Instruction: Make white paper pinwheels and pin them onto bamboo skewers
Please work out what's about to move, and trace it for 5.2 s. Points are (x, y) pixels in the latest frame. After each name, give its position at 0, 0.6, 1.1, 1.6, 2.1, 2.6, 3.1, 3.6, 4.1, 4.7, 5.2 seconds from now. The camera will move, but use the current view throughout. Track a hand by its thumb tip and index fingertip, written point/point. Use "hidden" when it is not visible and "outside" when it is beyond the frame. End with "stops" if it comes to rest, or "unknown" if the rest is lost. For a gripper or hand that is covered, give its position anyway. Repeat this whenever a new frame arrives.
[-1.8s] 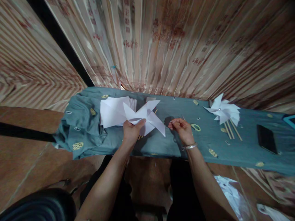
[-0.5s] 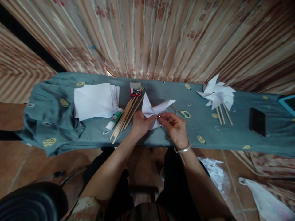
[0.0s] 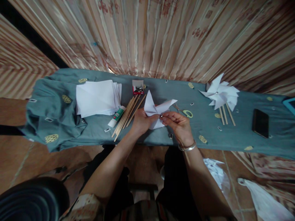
left hand: (159, 116)/(159, 109) (159, 117)/(159, 110) (158, 118)/(159, 111) (158, 118)/(156, 116) (157, 118)/(155, 114) (158, 120)/(156, 116) (157, 120)/(156, 116) (157, 119)/(155, 117) (157, 119)/(154, 115) stops
right hand: (163, 118)/(163, 116) (163, 119)/(163, 117) (161, 119)/(162, 117) (160, 119)/(160, 117) (160, 117)/(163, 115) (159, 120)/(169, 103) (158, 121)/(168, 103) (158, 119)/(167, 106) (159, 119)/(167, 106) (158, 119)/(166, 106) (159, 119)/(165, 108)

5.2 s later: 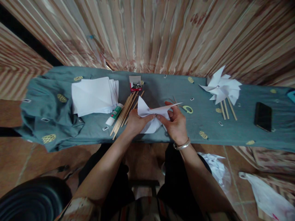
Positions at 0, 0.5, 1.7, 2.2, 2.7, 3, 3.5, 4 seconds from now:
right hand: (157, 116)/(163, 105) (157, 116)/(163, 107) (157, 117)/(161, 110) (157, 116)/(162, 109) (157, 117)/(161, 111) stops

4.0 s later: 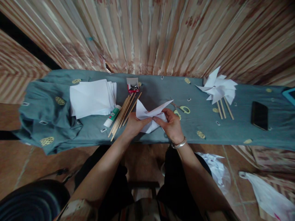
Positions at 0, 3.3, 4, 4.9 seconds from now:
white paper pinwheel: (151, 115) (172, 135) stops
left hand: (152, 118)/(149, 115) (166, 136)/(158, 128) (164, 138)/(157, 131) (161, 135)/(155, 128)
right hand: (153, 118)/(157, 112) (190, 135)/(191, 126) (184, 138)/(185, 126) (185, 136)/(186, 126)

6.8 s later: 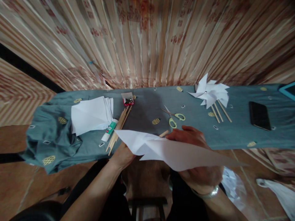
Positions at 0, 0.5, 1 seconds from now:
right hand: (169, 151)/(168, 138) (168, 139)/(171, 127) (167, 147)/(167, 135)

